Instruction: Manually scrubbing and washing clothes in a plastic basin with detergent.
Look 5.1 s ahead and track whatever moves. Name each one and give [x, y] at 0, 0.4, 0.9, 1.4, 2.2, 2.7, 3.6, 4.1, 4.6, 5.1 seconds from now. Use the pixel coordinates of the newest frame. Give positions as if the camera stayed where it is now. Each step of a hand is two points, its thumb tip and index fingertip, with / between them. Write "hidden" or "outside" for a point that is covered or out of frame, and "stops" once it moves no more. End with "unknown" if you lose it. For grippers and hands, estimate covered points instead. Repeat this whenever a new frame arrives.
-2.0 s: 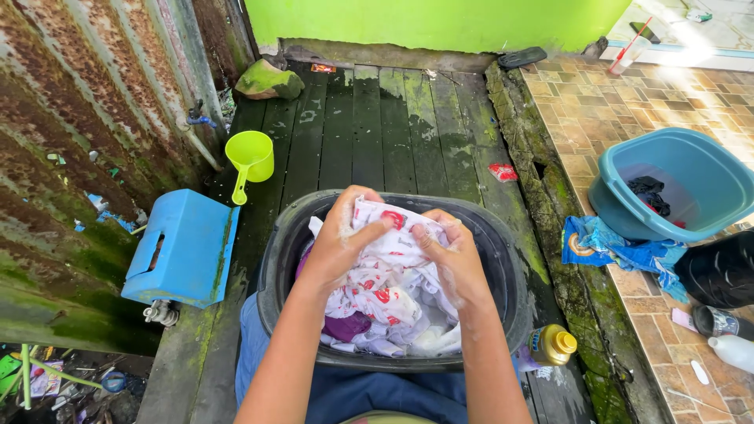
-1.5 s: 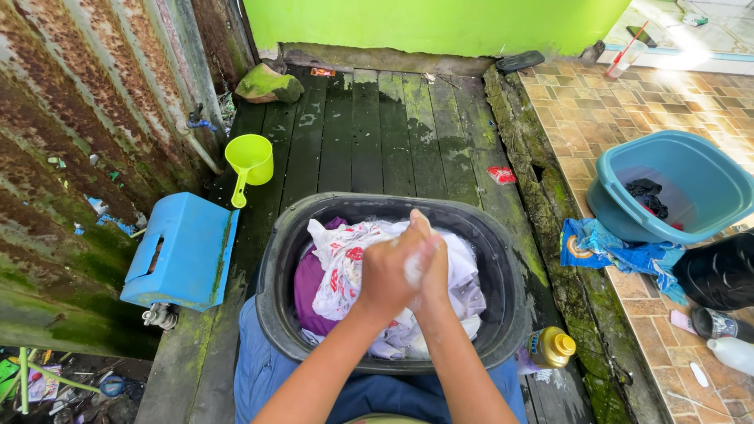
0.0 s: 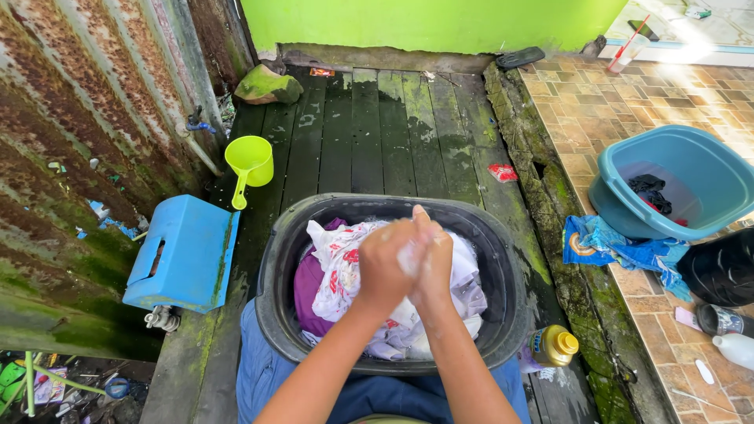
white garment with red print: [353, 261] [357, 259] [375, 257] [384, 266] [357, 264] [355, 261] [348, 261] [410, 258] [349, 265] [359, 264]
left hand: [430, 231]/[421, 232] [447, 253]/[413, 236] [366, 174]/[365, 184] [371, 202]/[356, 198] [423, 235]/[408, 250] [420, 234]/[402, 237] [408, 223]/[407, 221] [414, 225]/[394, 235] [425, 237]/[395, 257] [427, 256]/[412, 272]
right hand: [422, 214]/[420, 241] [440, 197]/[433, 231] [383, 260]/[378, 248] [424, 221]/[429, 218] [428, 233]/[413, 229] [413, 229]/[395, 237] [428, 229]/[388, 226] [445, 211]/[432, 206] [435, 221]/[426, 245] [441, 221]/[434, 252]

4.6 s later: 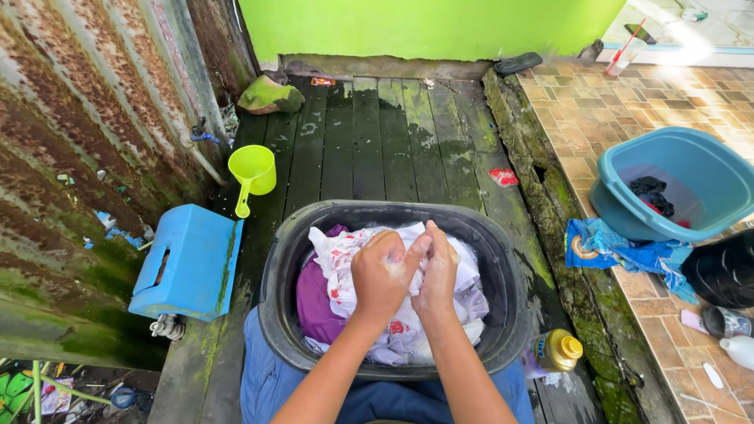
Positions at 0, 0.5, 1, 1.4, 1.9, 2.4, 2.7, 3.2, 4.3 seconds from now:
white garment with red print: [350, 271] [359, 269] [349, 272] [388, 286] [403, 282] [399, 292] [405, 292] [399, 291] [374, 277]
left hand: [424, 242]/[394, 262] [426, 261]/[411, 276] [415, 236]/[397, 251] [389, 223]/[369, 240] [408, 241]/[400, 242] [427, 249]/[407, 255] [421, 246]/[406, 252] [395, 234]/[384, 251] [416, 234]/[403, 248]
right hand: [435, 226]/[426, 250] [440, 226]/[434, 256] [426, 221]/[412, 246] [412, 232]/[407, 261] [432, 223]/[431, 246] [427, 229]/[423, 252] [422, 229]/[418, 249] [410, 242]/[405, 258] [423, 220]/[415, 248]

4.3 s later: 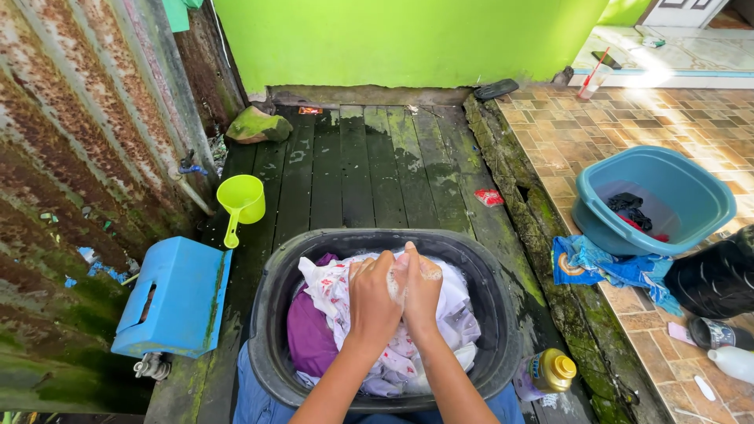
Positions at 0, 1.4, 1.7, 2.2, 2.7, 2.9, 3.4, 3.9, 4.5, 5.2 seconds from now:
white garment with red print: [365, 306] [384, 322] [380, 323] [401, 296] [384, 316] [347, 299] [370, 313] [344, 298] [398, 299] [392, 314]
left hand: [404, 262]/[393, 276] [390, 261]/[383, 277] [389, 258]/[381, 271] [382, 248]/[369, 271] [381, 247]/[372, 270] [411, 266]/[403, 278] [393, 251]/[387, 268] [416, 263]/[401, 262] [377, 233]/[362, 256] [386, 242]/[376, 266]
right hand: [411, 247]/[405, 275] [400, 260]/[388, 273] [394, 263]/[384, 274] [438, 242]/[433, 272] [406, 250]/[400, 266] [413, 249]/[410, 274] [413, 252]/[401, 274] [420, 247]/[404, 262] [427, 235]/[428, 269] [413, 247]/[408, 267]

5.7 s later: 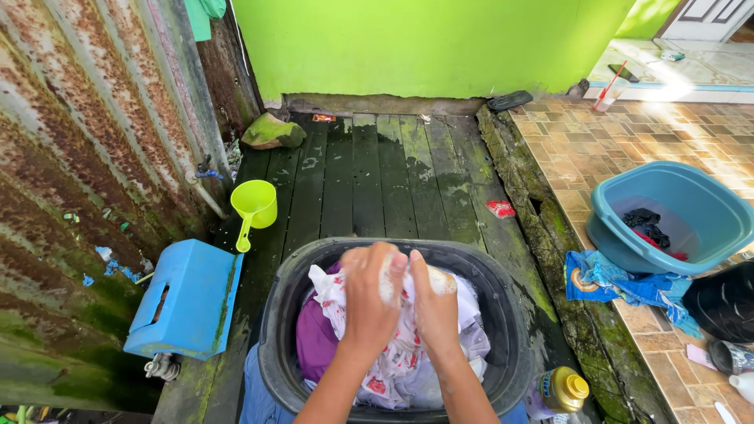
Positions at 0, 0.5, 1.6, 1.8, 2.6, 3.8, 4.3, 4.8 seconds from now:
white garment with red print: [401, 327] [402, 324] [404, 329] [405, 333] [356, 308] [383, 319] [398, 325] [369, 321]
left hand: [405, 256]/[396, 261] [407, 255]/[392, 272] [407, 253]/[397, 270] [417, 265]/[406, 267] [443, 276]/[414, 292] [397, 261]/[383, 259] [414, 259]/[395, 279] [409, 271]/[400, 281]
right hand: [418, 258]/[409, 283] [422, 264]/[426, 292] [426, 260]/[423, 284] [422, 257]/[421, 284] [424, 248]/[418, 273] [396, 294]/[408, 271] [427, 252]/[422, 263] [408, 261]/[399, 274]

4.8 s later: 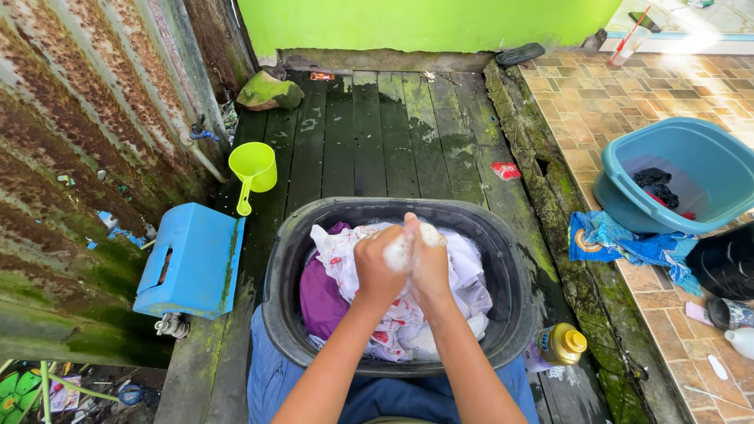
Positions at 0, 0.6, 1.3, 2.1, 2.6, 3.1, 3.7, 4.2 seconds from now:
white garment with red print: [371, 280] [394, 287] [392, 295] [399, 274] [395, 287] [390, 275] [373, 266] [405, 261]
left hand: [412, 229]/[403, 239] [423, 245]/[409, 240] [408, 217]/[402, 232] [408, 229]/[392, 220] [406, 237]/[395, 221] [381, 232]/[374, 212] [329, 213]/[334, 207] [319, 213]/[321, 222]
right hand: [411, 221]/[402, 233] [433, 217]/[426, 235] [421, 220]/[411, 229] [437, 237]/[429, 213] [408, 248]/[419, 217] [421, 234]/[424, 232] [429, 276]/[429, 260] [540, 248]/[526, 226]

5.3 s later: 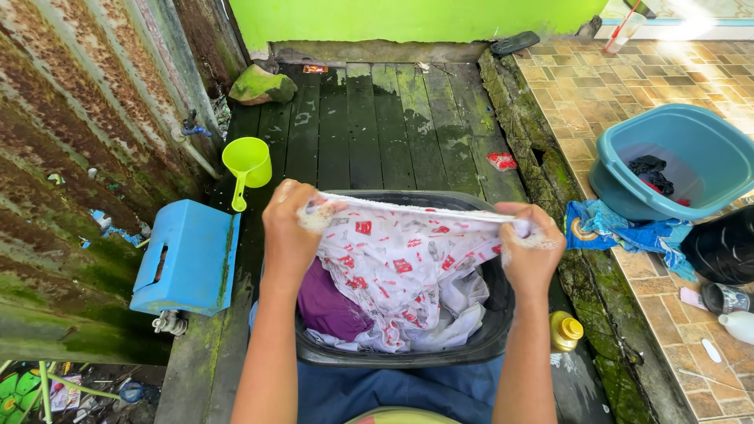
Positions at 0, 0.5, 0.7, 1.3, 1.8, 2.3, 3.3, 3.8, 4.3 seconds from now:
white garment with red print: [398, 257] [386, 268] [387, 271] [362, 268] [358, 265] [360, 267] [401, 273] [379, 280] [361, 268]
left hand: [338, 206]/[316, 204] [350, 202]/[342, 205] [359, 204]/[356, 209] [424, 226]/[408, 239] [417, 221]/[406, 227] [426, 227]/[420, 227] [391, 219]/[388, 221] [415, 214]/[408, 227] [427, 230]/[418, 241]
right hand: [505, 225]/[511, 225] [415, 257]/[440, 234] [420, 255]/[421, 243] [420, 207]/[419, 215] [419, 206]/[416, 227] [421, 207]/[419, 223] [446, 197]/[435, 220] [428, 209]/[417, 227] [428, 210]/[419, 229]

